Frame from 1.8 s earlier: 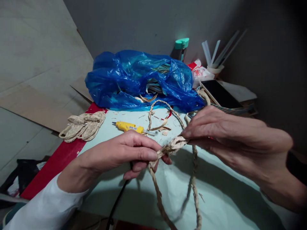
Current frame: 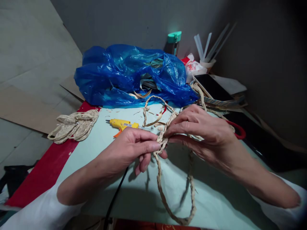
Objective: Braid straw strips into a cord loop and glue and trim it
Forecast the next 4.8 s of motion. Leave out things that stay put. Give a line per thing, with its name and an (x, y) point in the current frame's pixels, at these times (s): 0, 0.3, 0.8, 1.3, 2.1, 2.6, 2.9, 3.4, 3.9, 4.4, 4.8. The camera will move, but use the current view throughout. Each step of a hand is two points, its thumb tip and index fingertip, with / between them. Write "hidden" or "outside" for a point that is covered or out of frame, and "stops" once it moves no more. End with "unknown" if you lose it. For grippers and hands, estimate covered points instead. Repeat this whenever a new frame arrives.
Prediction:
braided straw cord with folded end: (163, 137) (163, 139) (162, 126) (154, 119) (155, 123) (156, 124) (158, 125) (159, 126) (159, 126) (161, 127) (163, 126)
short straw strip: hidden hidden (161, 141) (162, 132) (158, 139) (159, 141) (160, 142) (162, 144) (161, 138) (163, 145) (162, 146)
left hand: (163, 144)/(166, 156) (163, 148)/(165, 158) (158, 137)/(160, 148) (156, 128)/(156, 137) (159, 133)/(161, 142) (159, 133)/(161, 141) (160, 134)/(161, 143) (163, 140)/(163, 155) (163, 140)/(160, 156) (166, 141)/(167, 154) (166, 141)/(166, 155)
right hand: (172, 138)/(166, 137) (172, 142)/(167, 140) (173, 138)/(169, 136) (169, 139)/(174, 145) (164, 146)/(168, 151) (164, 140)/(165, 142) (163, 137)/(167, 136) (165, 139)/(168, 145) (163, 134)/(167, 140) (163, 135)/(171, 146) (162, 138)/(164, 131)

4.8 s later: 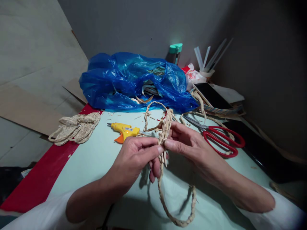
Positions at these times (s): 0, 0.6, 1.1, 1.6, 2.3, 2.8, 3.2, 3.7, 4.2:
braided straw cord with folded end: (165, 132) (168, 134) (171, 136) (171, 137) (170, 135) (173, 133) (174, 132) (174, 134) (172, 135)
short straw strip: (164, 152) (166, 152) (165, 154) (165, 154) (163, 151) (164, 153) (167, 151) (168, 157) (165, 151)
left hand: (167, 146)/(167, 161) (167, 150)/(166, 162) (168, 153)/(170, 159) (166, 153)/(166, 160) (168, 148)/(166, 157) (170, 148)/(167, 162) (167, 141)/(172, 160) (173, 151)/(172, 158) (168, 156)/(166, 168)
right hand: (163, 144)/(166, 137) (170, 142)/(163, 144) (170, 144)/(160, 138) (169, 147)/(159, 136) (167, 147)/(159, 138) (167, 145)/(161, 144) (172, 141)/(163, 136) (172, 142)/(163, 138) (169, 144)/(160, 141)

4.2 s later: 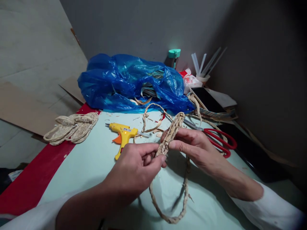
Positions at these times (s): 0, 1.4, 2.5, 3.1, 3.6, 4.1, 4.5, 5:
braided straw cord with folded end: (169, 136) (161, 136) (153, 131) (158, 132) (159, 133) (158, 132) (160, 136) (159, 137)
short straw strip: (163, 151) (160, 157) (159, 150) (165, 148) (169, 143) (163, 148) (162, 153) (163, 153)
left hand: (165, 156)/(164, 168) (166, 145)/(167, 133) (167, 141)/(158, 138) (159, 136)/(157, 135) (158, 138)/(158, 138) (158, 137)/(157, 139) (162, 140)/(162, 143) (163, 144)/(159, 144)
right hand: (167, 144)/(159, 142) (161, 147)/(152, 146) (159, 148)/(160, 149) (161, 145)/(163, 146) (170, 136)/(171, 141) (165, 141)/(168, 146) (164, 146)/(171, 155) (167, 147)/(172, 155)

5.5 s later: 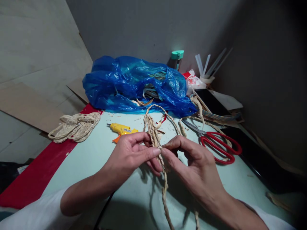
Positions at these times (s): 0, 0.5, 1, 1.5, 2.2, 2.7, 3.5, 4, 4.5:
braided straw cord with folded end: (155, 139) (150, 134) (144, 134) stops
short straw strip: (161, 155) (156, 149) (158, 144) (155, 146) (156, 147) (121, 112) (95, 145) (71, 137) (67, 135)
yellow hot glue gun: (123, 130) (123, 130) (123, 130) (123, 130) (123, 130) (123, 130) (123, 130) (123, 130) (119, 137)
left hand: (164, 149)/(160, 151) (160, 142)/(152, 145) (159, 138)/(153, 126) (154, 144)/(158, 145) (157, 148)/(162, 141) (116, 114)/(122, 117) (90, 146)/(95, 147) (66, 141)/(69, 137) (57, 143)/(71, 133)
right hand: (163, 149)/(167, 158) (158, 152)/(156, 150) (166, 147)/(162, 145) (164, 152)/(162, 148) (166, 153)/(159, 150) (145, 188)/(152, 186) (156, 175)/(162, 173) (126, 161)/(130, 162) (119, 147)/(125, 139)

